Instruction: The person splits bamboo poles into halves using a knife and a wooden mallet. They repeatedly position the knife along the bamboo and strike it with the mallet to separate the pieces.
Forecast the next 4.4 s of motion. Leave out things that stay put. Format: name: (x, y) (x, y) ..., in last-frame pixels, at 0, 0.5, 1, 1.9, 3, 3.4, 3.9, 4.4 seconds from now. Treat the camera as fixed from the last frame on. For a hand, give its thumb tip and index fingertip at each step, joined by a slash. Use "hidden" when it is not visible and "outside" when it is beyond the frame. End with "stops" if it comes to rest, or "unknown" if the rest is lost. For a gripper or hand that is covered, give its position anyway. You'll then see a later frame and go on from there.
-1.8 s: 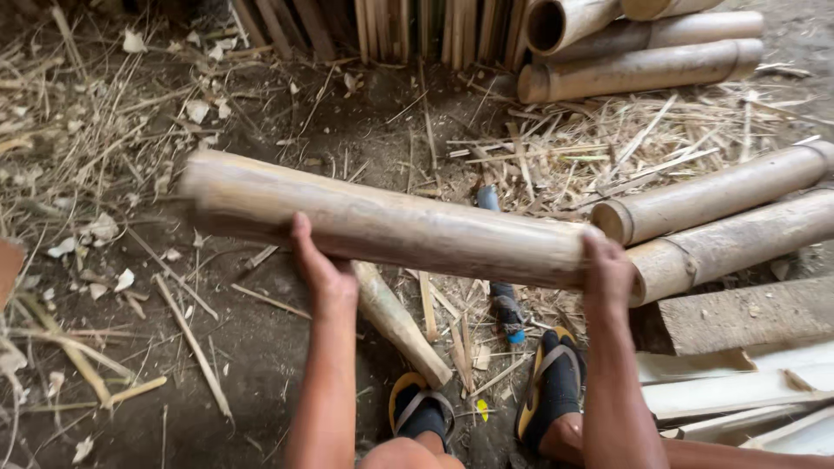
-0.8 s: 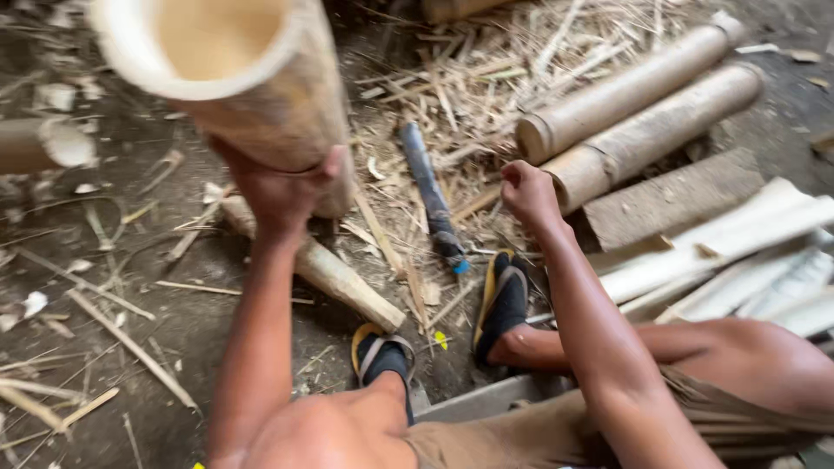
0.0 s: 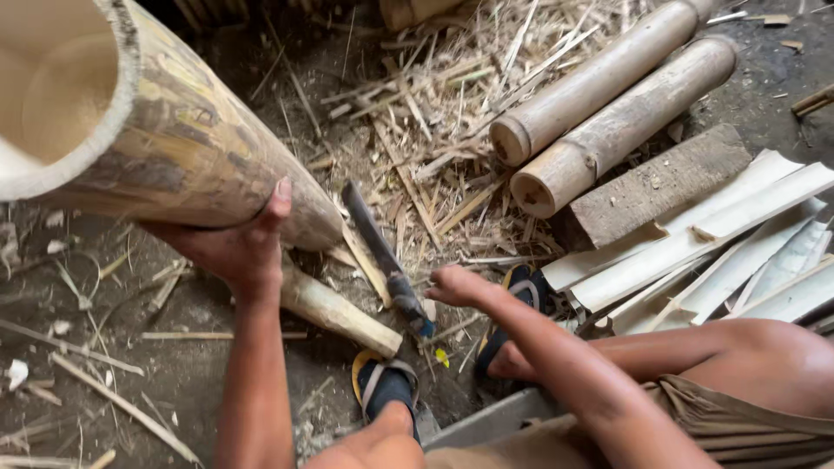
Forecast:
large scraped bamboo tube: (182, 137) (487, 54) (521, 85) (136, 152) (55, 195) (104, 149) (88, 178) (81, 194)
machete knife with blue-tipped handle: (387, 261) (387, 261) (387, 261) (387, 261) (387, 261) (382, 253) (415, 273) (411, 212)
rectangular wooden block: (658, 189) (701, 181) (697, 181) (456, 172) (383, 179) (384, 189) stops
left hand: (277, 195)/(119, 199) (537, 144)/(448, 73) (548, 149)/(458, 82) (176, 203)/outside (134, 238)/outside (224, 194)/(18, 214) (120, 216)/outside (91, 236)/outside
right hand: (426, 293)/(432, 282) (599, 232)/(598, 209) (598, 231)/(582, 195) (362, 196)/(397, 112) (389, 228)/(335, 188) (399, 294)/(416, 259) (459, 299)/(468, 266) (465, 273)/(470, 243)

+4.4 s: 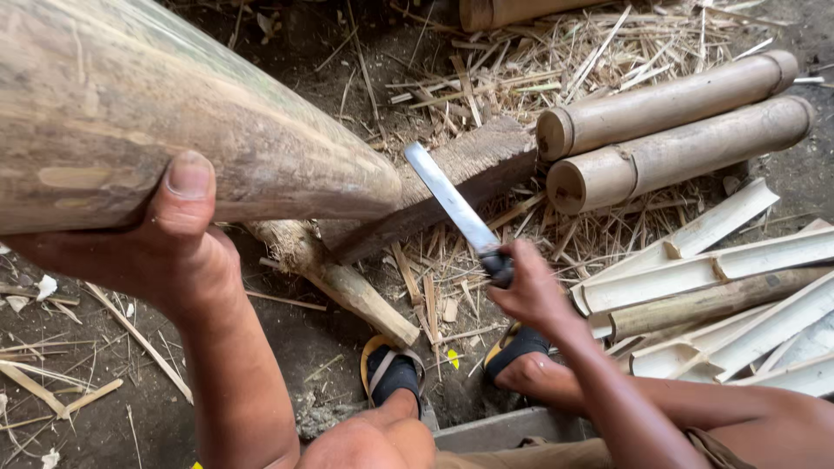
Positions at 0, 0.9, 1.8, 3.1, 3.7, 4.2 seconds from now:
large scraped bamboo tube: (176, 137) (90, 191) (203, 126) (213, 116) (212, 150) (222, 138)
machete knife with blue-tipped handle: (459, 215) (454, 254) (451, 230) (471, 108) (472, 112) (513, 114)
rectangular wooden block: (437, 185) (411, 191) (477, 176) stops
left hand: (180, 177)/(17, 153) (59, 247)/outside (237, 162)/(74, 154) (341, 194)/(218, 174) (315, 210)/(195, 205) (335, 202)/(209, 186)
right hand: (495, 287)/(506, 258) (391, 238)/(351, 176) (459, 303)/(475, 283) (459, 197)/(464, 197) (457, 213)/(462, 210) (465, 215)/(468, 209)

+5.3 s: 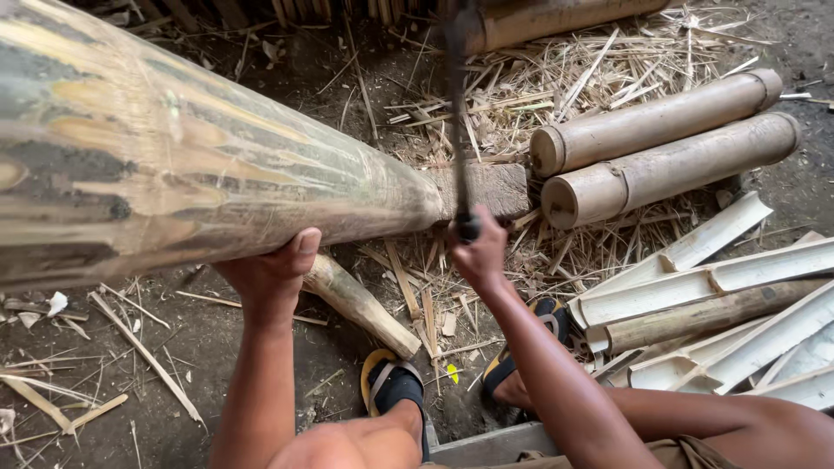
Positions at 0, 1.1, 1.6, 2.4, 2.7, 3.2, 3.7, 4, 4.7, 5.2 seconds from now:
large scraped bamboo tube: (222, 163) (216, 156) (215, 164) (154, 229) (146, 223) (183, 160) (185, 233) (152, 199) (144, 223) (149, 235)
machete knife with blue-tipped handle: (459, 143) (438, 179) (447, 194) (450, 177) (450, 177) (458, 212) (383, 215) (405, 222) (436, 219) (445, 215)
rectangular wooden block: (463, 193) (463, 193) (463, 193) (416, 201) (415, 204) (455, 213) stops
left hand: (313, 234)/(225, 191) (316, 228)/(229, 189) (304, 223)/(211, 186) (114, 291)/outside (125, 284)/outside (238, 255)/(150, 180) (266, 275)/(167, 247) (256, 245)/(146, 238) (227, 250)/(120, 262) (217, 265)/(116, 259)
right hand: (456, 229)/(458, 228) (456, 245)/(456, 239) (460, 257)/(458, 250) (417, 227)/(384, 179) (408, 248)/(392, 192) (467, 255)/(477, 235) (443, 292)/(443, 269) (447, 290)/(445, 281) (453, 275)/(452, 259) (470, 271)/(469, 249)

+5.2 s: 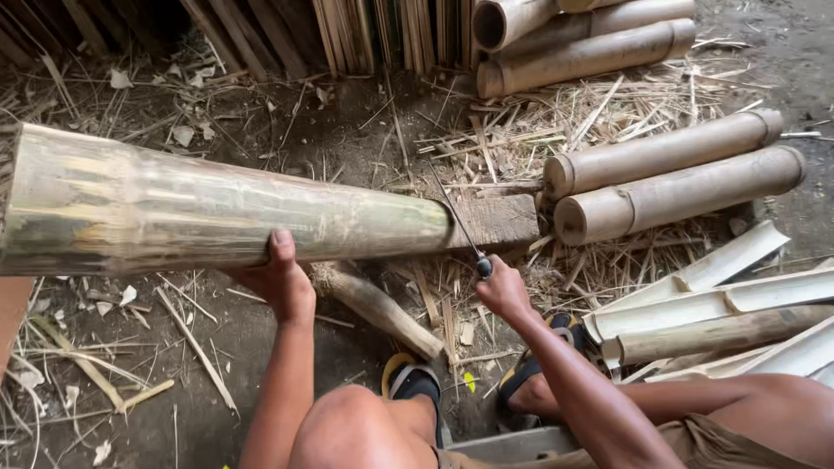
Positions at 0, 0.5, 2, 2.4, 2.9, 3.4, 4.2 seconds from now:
large scraped bamboo tube: (235, 212) (228, 207) (232, 204) (230, 215) (229, 227) (244, 235) (226, 228)
machete knife with blue-tipped handle: (464, 228) (427, 244) (445, 228) (459, 239) (460, 240) (377, 247) (408, 240)
left hand: (283, 236)/(204, 233) (288, 217)/(187, 252) (276, 234)/(194, 229) (266, 241)/(184, 240) (265, 245)/(176, 264) (258, 245)/(166, 269) (265, 237)/(171, 266)
right hand: (485, 279)/(485, 260) (456, 288)/(454, 269) (471, 278)/(469, 275) (476, 289)/(474, 271) (482, 287)/(478, 273) (449, 305)/(445, 286) (459, 298)/(461, 287)

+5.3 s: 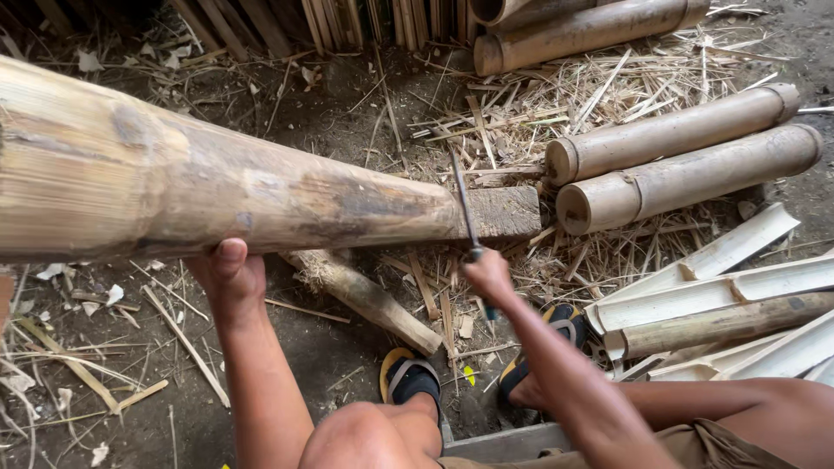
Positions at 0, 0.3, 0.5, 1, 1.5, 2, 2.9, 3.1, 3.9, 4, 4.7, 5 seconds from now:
large scraped bamboo tube: (228, 193) (229, 201) (233, 227) (227, 215) (224, 220) (218, 222) (220, 237) (220, 240) (221, 231) (219, 236) (230, 217) (228, 225)
machete knife with blue-tipped handle: (468, 215) (429, 214) (375, 204) (436, 229) (468, 219) (450, 213) (351, 220) (461, 214) (462, 216) (460, 213) (472, 233) (382, 218)
left hand: (237, 240)/(186, 180) (233, 244)/(168, 195) (243, 282)/(168, 225) (247, 265)/(166, 225) (233, 258)/(156, 226) (222, 251)/(144, 244) (219, 267)/(154, 271) (230, 270)/(159, 268) (233, 255)/(163, 267) (232, 258)/(159, 263) (238, 269)/(161, 228) (229, 269)/(149, 244)
right hand: (468, 271)/(469, 257) (459, 273)/(466, 268) (435, 278)/(441, 267) (453, 265)/(455, 261) (480, 273)/(477, 258) (459, 258)/(464, 257) (426, 290)/(425, 272) (473, 258)/(472, 244) (479, 269)/(475, 263) (484, 273)/(483, 269) (478, 281)/(481, 276) (444, 273)/(442, 260)

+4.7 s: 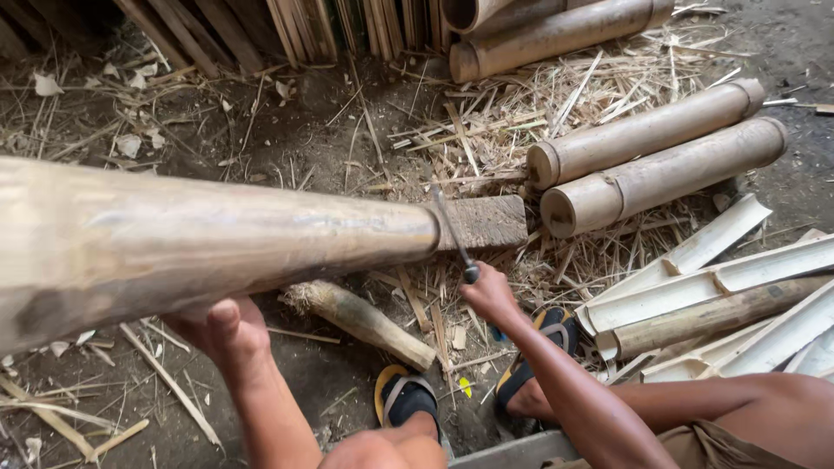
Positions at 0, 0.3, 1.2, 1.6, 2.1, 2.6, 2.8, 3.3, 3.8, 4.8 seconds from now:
large scraped bamboo tube: (208, 241) (207, 249) (208, 264) (215, 262) (208, 252) (205, 255) (203, 258) (205, 270) (213, 253) (200, 294)
machete knife with blue-tipped handle: (456, 238) (366, 229) (418, 243) (387, 236) (443, 242) (417, 242) (447, 234) (455, 248) (374, 251) (450, 258)
left hand: (221, 295)/(135, 256) (211, 296)/(122, 274) (229, 308)/(167, 268) (233, 319)/(164, 256) (268, 281)/(201, 258) (269, 275)/(211, 260) (277, 284)/(210, 261) (273, 292)/(216, 260) (255, 285)/(173, 279) (213, 302)/(153, 326)
right hand: (465, 286)/(467, 280) (431, 280)/(428, 268) (450, 277)/(444, 259) (454, 288)/(447, 275) (453, 294)/(458, 287) (449, 285)/(451, 276) (455, 281)/(457, 278) (464, 290)/(468, 285) (427, 311)/(428, 293) (467, 292)/(466, 283)

